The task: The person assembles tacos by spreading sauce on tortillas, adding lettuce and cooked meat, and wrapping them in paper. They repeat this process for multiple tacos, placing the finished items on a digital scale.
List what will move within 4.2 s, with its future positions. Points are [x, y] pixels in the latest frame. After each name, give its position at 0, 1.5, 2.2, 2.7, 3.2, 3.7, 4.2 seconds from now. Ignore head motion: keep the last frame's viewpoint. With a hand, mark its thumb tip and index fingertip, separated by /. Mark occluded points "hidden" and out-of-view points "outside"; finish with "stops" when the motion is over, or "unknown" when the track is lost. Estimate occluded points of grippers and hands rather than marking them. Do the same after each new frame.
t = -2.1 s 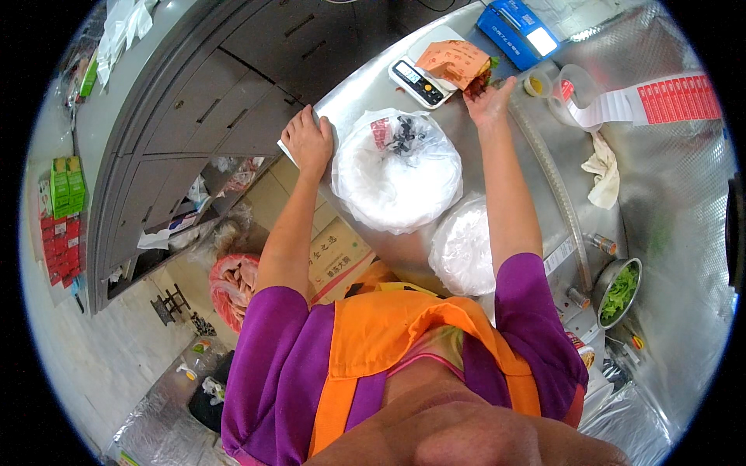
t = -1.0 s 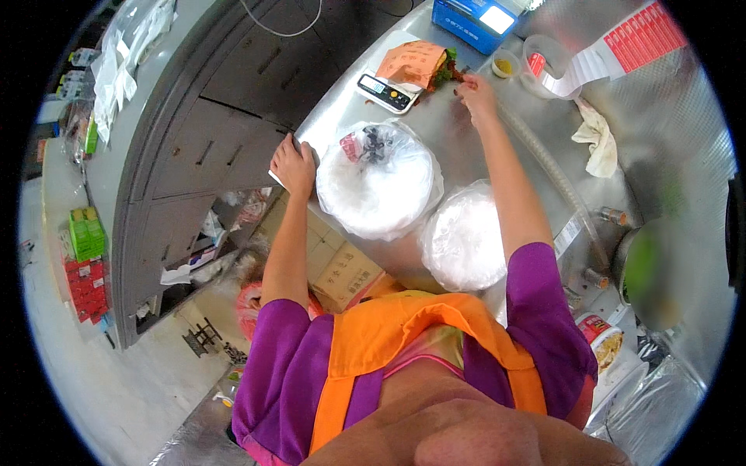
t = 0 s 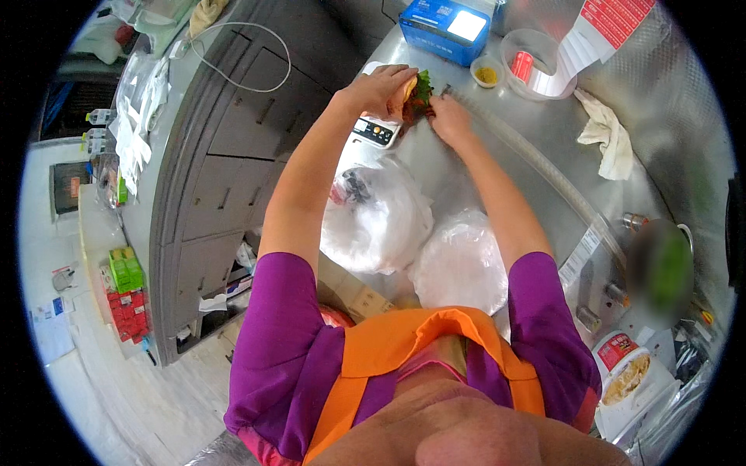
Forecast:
taco in orange paper wrapper: [407, 97] [360, 86] [360, 118] [348, 184] [522, 373] [540, 373] [517, 342]
left hand: [386, 117]/[418, 70] [386, 112]/[355, 58] [389, 138]/[356, 74] [403, 192]/[318, 136] [513, 364]/[521, 283] [497, 348]/[500, 314] [501, 340]/[500, 301]
right hand: [428, 113]/[431, 104] [377, 78]/[360, 64] [367, 126]/[356, 117] [343, 221]/[364, 130] [518, 387]/[566, 352] [535, 364]/[562, 356] [518, 340]/[539, 324]

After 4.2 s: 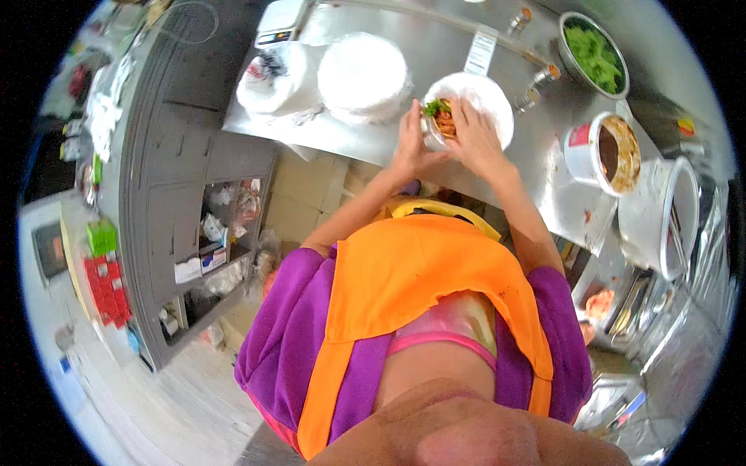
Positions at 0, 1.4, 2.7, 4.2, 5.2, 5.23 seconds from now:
taco in orange paper wrapper: hidden [587, 272] [595, 198] [580, 148] stops
orange sauce brush: hidden [601, 166] [601, 166] [639, 177] [611, 169] [609, 170]
left hand: [445, 154]/[412, 101] [547, 258]/[565, 235] [578, 227]/[594, 169] [576, 178]/[578, 124] stops
right hand: [454, 133]/[458, 100] [595, 276]/[599, 278] [612, 209]/[616, 190] [653, 189]/[649, 182] [633, 182]/[633, 177] [632, 183]/[633, 179]

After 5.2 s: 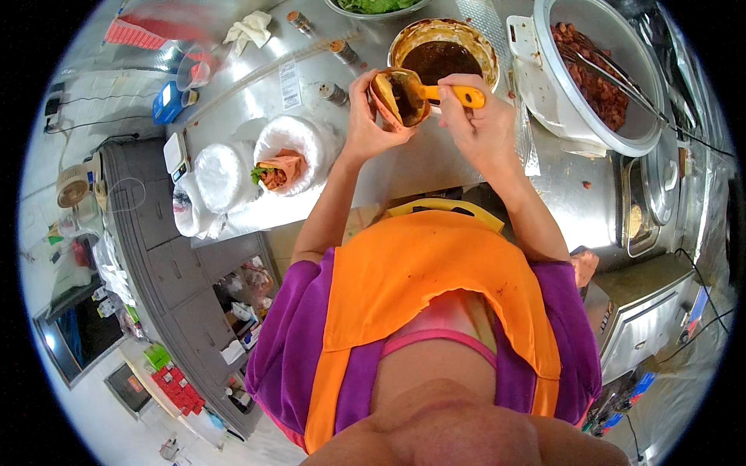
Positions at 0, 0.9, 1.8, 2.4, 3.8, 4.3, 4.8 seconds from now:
taco in orange paper wrapper: [399, 98] [395, 105] [390, 102] [352, 95] [363, 83] [361, 79] [367, 66]
metal tongs: [606, 72] [606, 72] [606, 72] [609, 57] outside outside outside
left hand: [415, 129]/[378, 73] [414, 138]/[374, 77] [407, 134]/[370, 75] [381, 124]/[338, 74] [386, 106]/[338, 69] [385, 101]/[336, 65] [390, 91]/[341, 55]
right hand: [441, 93]/[443, 85] [443, 118]/[451, 99] [431, 103]/[435, 86] [585, 81]/[590, 48] outside outside outside

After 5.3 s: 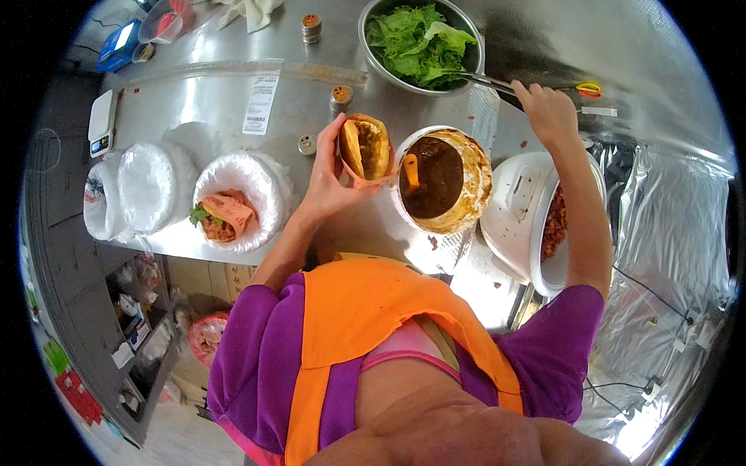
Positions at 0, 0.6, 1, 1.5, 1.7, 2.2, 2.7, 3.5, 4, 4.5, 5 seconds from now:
taco in orange paper wrapper: [366, 149] [388, 157] [383, 160] [406, 171] [421, 179] [454, 188] [489, 205] [519, 196] [537, 192] [554, 189] [569, 193]
metal tongs: [490, 83] [519, 149] [514, 193] [489, 227] [498, 237] [552, 267] [573, 212] [558, 210] [599, 240] [609, 277] [630, 295]
green lettuce leaf: [445, 68] [436, 107] [403, 138] [430, 138] [447, 143] [478, 162] [509, 181] [534, 178] [555, 180] [582, 172] [599, 170]
portion of cooked meat: hidden hidden hidden hidden hidden hidden hidden [523, 173] [585, 187] [596, 215] [618, 241]
left hand: [377, 188]/[341, 116] [387, 204]/[366, 117] [393, 202]/[356, 113] [406, 194]/[386, 129] [414, 200]/[406, 139] [443, 211]/[457, 150] [473, 234]/[498, 167] [503, 228]/[529, 158] [521, 218]/[547, 154] [536, 211]/[575, 158] [559, 216]/[585, 165]
right hand: [532, 101]/[521, 82] [577, 202]/[575, 183] [581, 240]/[582, 217] [509, 270]/[521, 237] [506, 270]/[518, 239] [552, 291]/[566, 264] [570, 224]/[566, 222] [560, 215]/[554, 201] [598, 264]/[598, 246] [601, 281]/[602, 259] [620, 291]/[616, 281]

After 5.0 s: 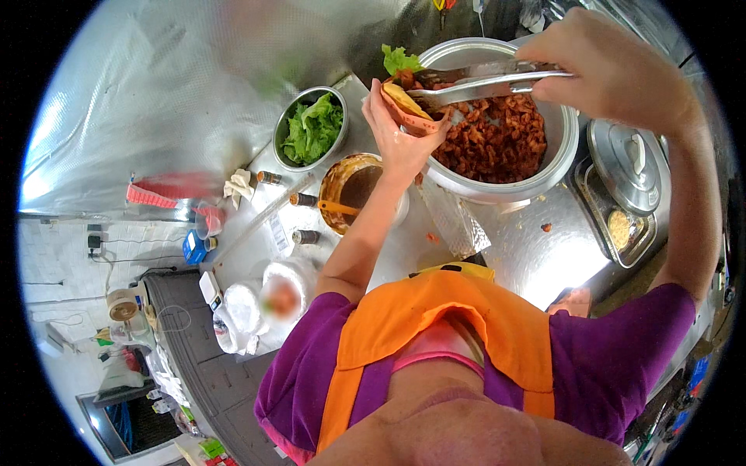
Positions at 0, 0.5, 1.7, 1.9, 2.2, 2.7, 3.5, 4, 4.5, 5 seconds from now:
taco in orange paper wrapper: [411, 104] [410, 96] [373, 112] [369, 113] [375, 114] [408, 107] [455, 97] [465, 92] [466, 93] [455, 94]
metal tongs: [490, 82] [518, 63] [492, 100] [491, 100] [478, 112] [526, 107] [542, 102] [559, 90] [556, 87] [555, 78]
green lettuce leaf: [400, 61] [394, 62] [356, 83] [353, 85] [358, 85] [394, 72] [452, 51] [454, 44] [455, 43] [443, 52]
portion of cooked meat: [411, 82] [410, 88] [376, 111] [372, 112] [379, 113] [414, 103] hidden hidden hidden hidden
portion of cooked meat: hidden hidden hidden hidden [439, 112] [470, 94] [457, 77] [470, 87] [471, 88] [458, 92]
left hand: [449, 122]/[378, 80] [445, 118]/[385, 83] [411, 138]/[345, 104] [409, 139]/[344, 105] [412, 140]/[348, 107] [436, 136]/[371, 89] [481, 124]/[418, 61] [490, 123]/[427, 58] [491, 126]/[428, 61] [480, 129]/[416, 67]
right hand: [540, 92]/[541, 89] [602, 78]/[574, 41] [523, 109]/[533, 112] [521, 112]/[528, 113] [512, 120]/[509, 108] [566, 121]/[557, 105] [600, 129]/[585, 92] [622, 122]/[605, 87] stops

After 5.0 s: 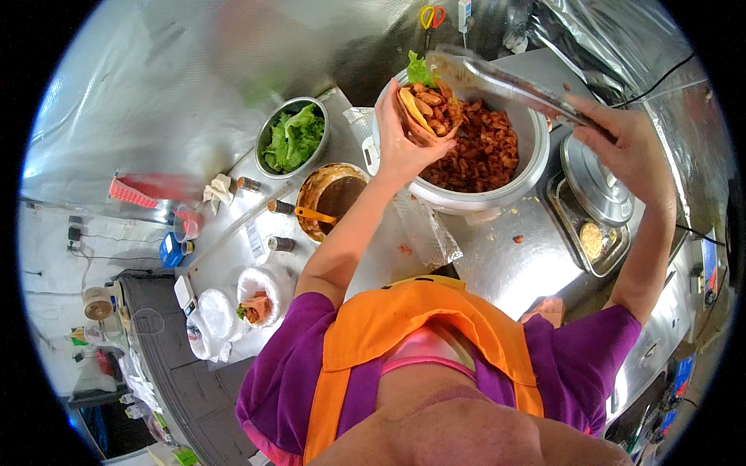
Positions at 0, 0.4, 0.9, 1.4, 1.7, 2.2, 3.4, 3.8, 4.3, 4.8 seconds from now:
taco in orange paper wrapper: [428, 110] [418, 111] [395, 147] [290, 228] [236, 276] [185, 275] [192, 280] [192, 280] [189, 260] [218, 262]
metal tongs: [521, 92] [525, 93] [505, 138] [505, 138] [505, 138] hidden hidden hidden hidden hidden
green lettuce leaf: [420, 70] [409, 74] [375, 107] [258, 204] [213, 254] [175, 260] [189, 265] [186, 266] [176, 244] [197, 235]
portion of cooked meat: [431, 107] [421, 107] [399, 142] [285, 213] [228, 261] hidden hidden hidden hidden hidden
left hand: [450, 142]/[393, 83] [446, 142]/[383, 88] [432, 168]/[345, 130] [301, 233]/[289, 192] [238, 291]/[224, 249] [203, 361]/[198, 365] unknown
right hand: [581, 132]/[573, 100] [572, 131]/[570, 102] [404, 183]/[412, 86] [294, 241]/[265, 184] [239, 281]/[211, 247] [179, 270]/[184, 268] [185, 262]/[198, 266] [182, 274]/[190, 271] [182, 259]/[186, 252] [211, 264]/[208, 237]

